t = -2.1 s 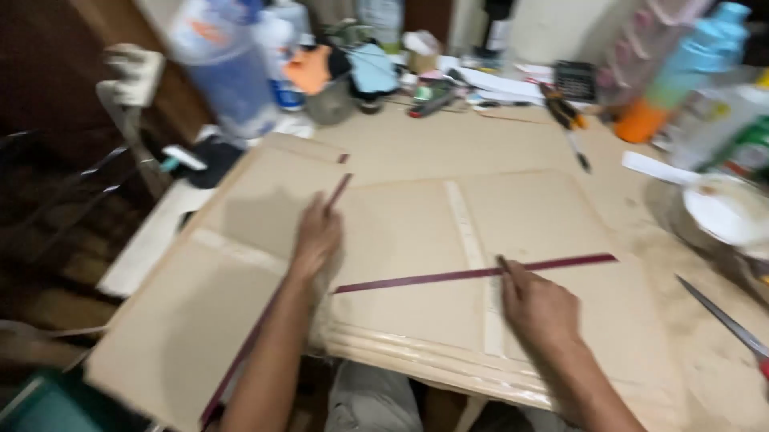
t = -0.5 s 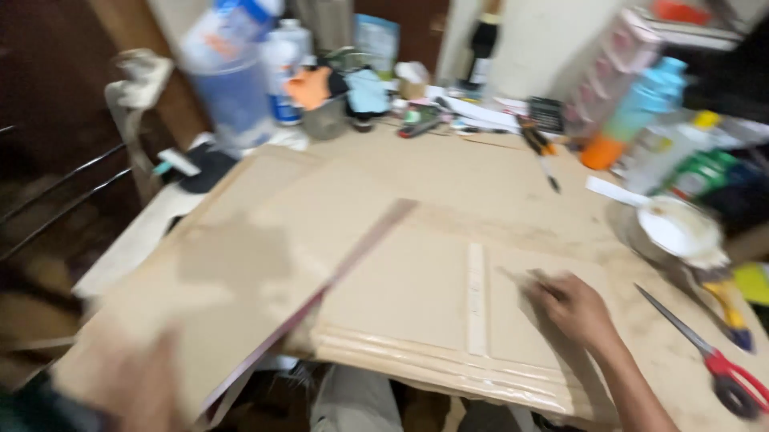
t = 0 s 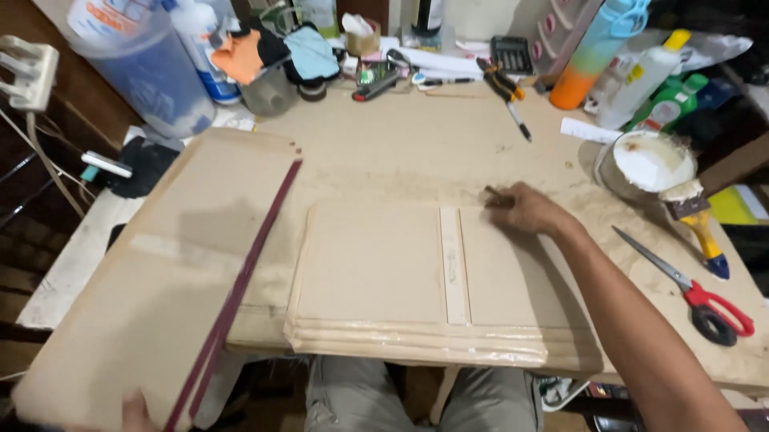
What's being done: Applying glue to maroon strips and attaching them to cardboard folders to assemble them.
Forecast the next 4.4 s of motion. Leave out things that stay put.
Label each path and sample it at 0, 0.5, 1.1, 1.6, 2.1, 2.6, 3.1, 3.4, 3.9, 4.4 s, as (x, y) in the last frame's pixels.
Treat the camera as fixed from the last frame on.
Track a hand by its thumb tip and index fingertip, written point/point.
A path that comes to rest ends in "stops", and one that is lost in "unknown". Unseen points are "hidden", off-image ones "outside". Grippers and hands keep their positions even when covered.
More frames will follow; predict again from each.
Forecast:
cardboard folder with maroon edge: (201, 266) (200, 236) stops
cardboard folder with maroon edge: (453, 264) (465, 252) (464, 295) (454, 247) stops
small flat creasing stick: (497, 194) (519, 171) hidden hidden (560, 326) (555, 315) (569, 298) (538, 301) (536, 283) (481, 291)
right hand: (488, 220)/(492, 198) (531, 189)/(517, 183) (600, 288)/(583, 264) (607, 257)/(612, 251) (577, 352)/(569, 317) (588, 337)/(577, 305) (572, 325)/(566, 288) (545, 329)/(539, 299) (542, 301)/(531, 273) (488, 312)/(478, 282)

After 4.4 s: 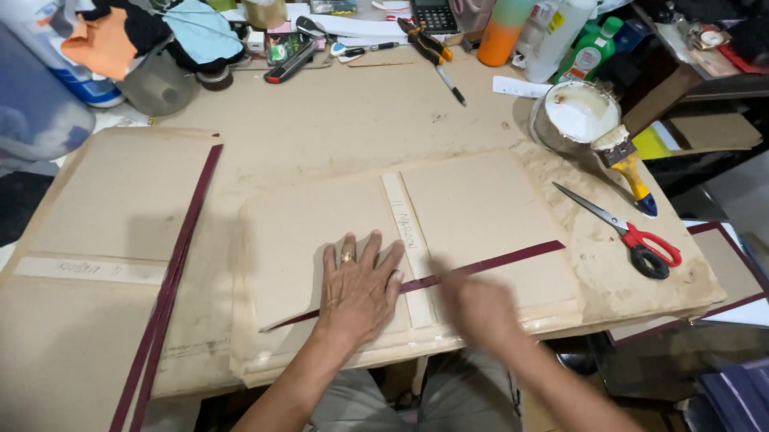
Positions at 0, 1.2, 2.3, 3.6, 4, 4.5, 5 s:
small flat creasing stick: (437, 266) (361, 301) (361, 272) (424, 274) (417, 287) (429, 258) (492, 253)
left hand: (395, 275)/(399, 244) (321, 279)/(320, 258) (255, 327)/(262, 284) (385, 328)/(394, 292) (406, 327)/(413, 283) (415, 320)/(421, 281) (433, 311)/(430, 278)
right hand: (447, 286)/(433, 259) (371, 305)/(363, 286) (360, 299)/(355, 271) (424, 290)/(423, 261) (428, 298)/(429, 275) (432, 279)/(432, 258) (497, 266)/(493, 242)

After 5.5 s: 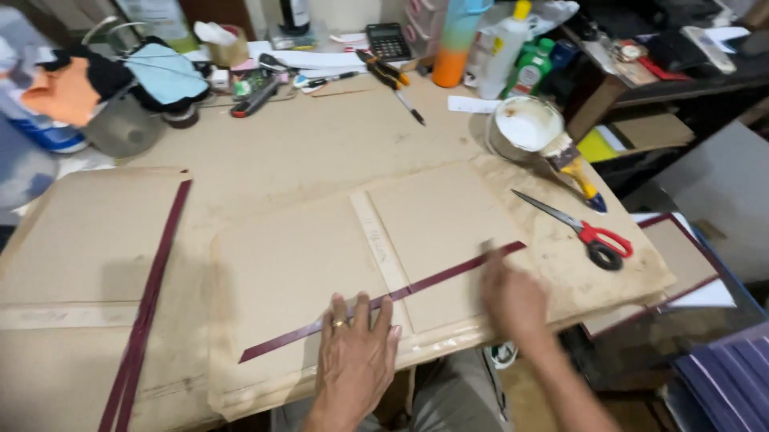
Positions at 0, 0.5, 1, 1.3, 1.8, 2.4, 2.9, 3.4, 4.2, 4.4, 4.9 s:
cardboard folder with maroon edge: (380, 244) (380, 244) (380, 244) (382, 241) (106, 329) (86, 340) stops
cardboard folder with maroon edge: hidden hidden hidden (401, 318) (401, 318) (389, 261) (375, 238) (393, 266) (374, 239) stops
small flat creasing stick: (489, 251) (390, 298) (406, 278) (408, 273) (430, 213) (419, 175) (422, 166) (445, 217) (479, 290) (486, 245) (501, 240)
left hand: (397, 333)/(387, 299) (384, 331)/(380, 300) (223, 210)/(213, 208) (232, 216)/(212, 220) outside (243, 284)/(220, 241) (282, 219)/(292, 196) (273, 303)/(282, 277) (445, 277)/(439, 249) (440, 277)/(441, 249) (442, 267)/(440, 243)
right hand: (485, 264)/(488, 286) (404, 306)/(392, 286) (410, 287)/(411, 278) (411, 287)/(409, 268) (421, 227)/(430, 223) (421, 191)/(426, 191) (424, 196)/(417, 168) (500, 247)/(522, 220) (492, 305)/(480, 281) (499, 253)/(488, 241) (500, 262)/(493, 247)

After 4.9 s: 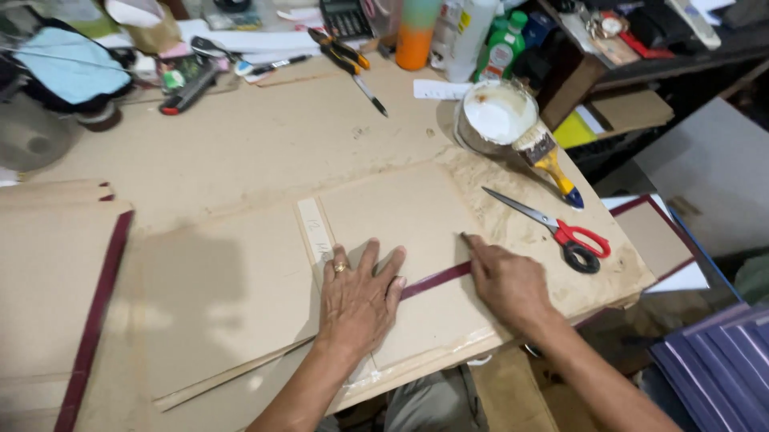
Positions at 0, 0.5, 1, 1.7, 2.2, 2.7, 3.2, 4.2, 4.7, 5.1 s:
small flat creasing stick: (466, 241) (400, 302) (391, 276) (360, 279) (332, 299) (277, 324) (287, 308) (319, 304) (352, 283) (355, 252)
left hand: (400, 278)/(399, 248) (358, 266)/(373, 225) (353, 301)/(352, 260) (301, 290)/(306, 251) (270, 324)/(274, 289) (224, 316)/(239, 278) (172, 383)/(181, 333) (177, 376)/(177, 328) (188, 374)/(188, 324) (188, 372)/(192, 326)
right hand: (465, 266)/(458, 249) (422, 310)/(413, 280) (407, 301)/(393, 273) (364, 309)/(358, 283) (339, 322)/(326, 297) (308, 346)/(283, 314) (303, 338)/(279, 301) (328, 327)/(319, 298) (359, 302)/(350, 271) (373, 267)/(369, 247)

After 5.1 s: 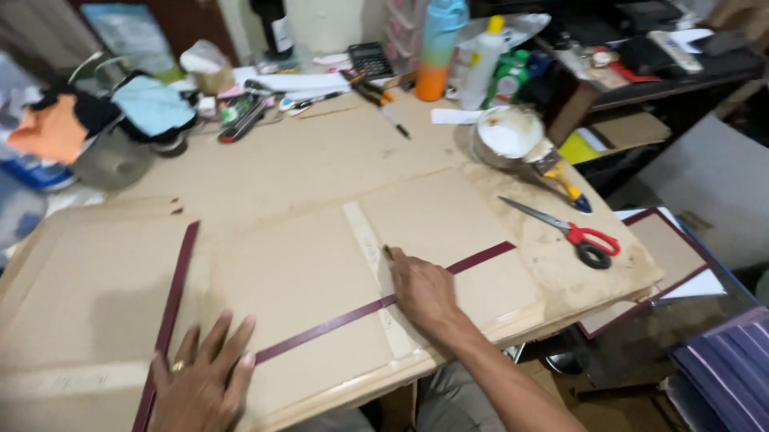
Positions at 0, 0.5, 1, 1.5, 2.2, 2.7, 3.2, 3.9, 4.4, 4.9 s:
cardboard folder with maroon edge: (369, 251) (369, 251) (375, 246) (119, 422) (70, 391) stops
cardboard folder with maroon edge: hidden hidden (331, 370) (331, 370) (368, 294) (368, 268) (394, 364) (367, 256) stops
small flat creasing stick: (388, 254) (431, 268) (450, 269) (460, 233) (398, 196) (412, 173) (528, 317) (503, 302) (516, 226) (493, 272)
left hand: (248, 360)/(249, 321) (263, 332)/(242, 318) (227, 228)/(206, 228) outside (230, 337)/(209, 301) (270, 237)/(275, 225) (281, 416)/(312, 388) (444, 297)/(433, 262) (429, 291)/(437, 262) (427, 290)/(436, 261)
right hand: (405, 265)/(399, 251) (449, 290)/(432, 265) (450, 278)/(446, 262) (452, 246)/(440, 233) (398, 213)/(401, 206) (418, 204)/(417, 192) (523, 312)/(490, 312) (514, 319)/(497, 295) (520, 232)/(520, 223) (500, 292)/(489, 263)

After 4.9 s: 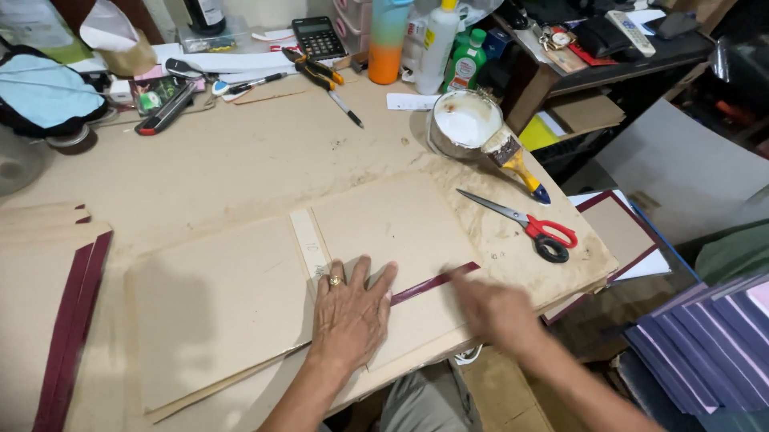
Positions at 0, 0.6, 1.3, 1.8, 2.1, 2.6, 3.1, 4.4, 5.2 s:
small flat creasing stick: (453, 275) (428, 256) (387, 259) (317, 322) (267, 358) (292, 305) (271, 331) (336, 326) (336, 263)
left hand: (383, 298)/(392, 266) (357, 280)/(372, 250) (316, 313)/(324, 283) (265, 314)/(283, 268) (246, 367)/(236, 312) (213, 339)/(215, 317) (159, 415)/(163, 364) (198, 381)/(212, 335) (329, 361)/(329, 323)
right hand: (460, 295)/(449, 265) (437, 280)/(428, 257) (390, 284)/(385, 265) (345, 350)/(318, 314) (287, 375)/(268, 347) (302, 329)/(293, 305) (281, 357)/(273, 328) (339, 340)/(342, 317) (339, 273)/(341, 266)

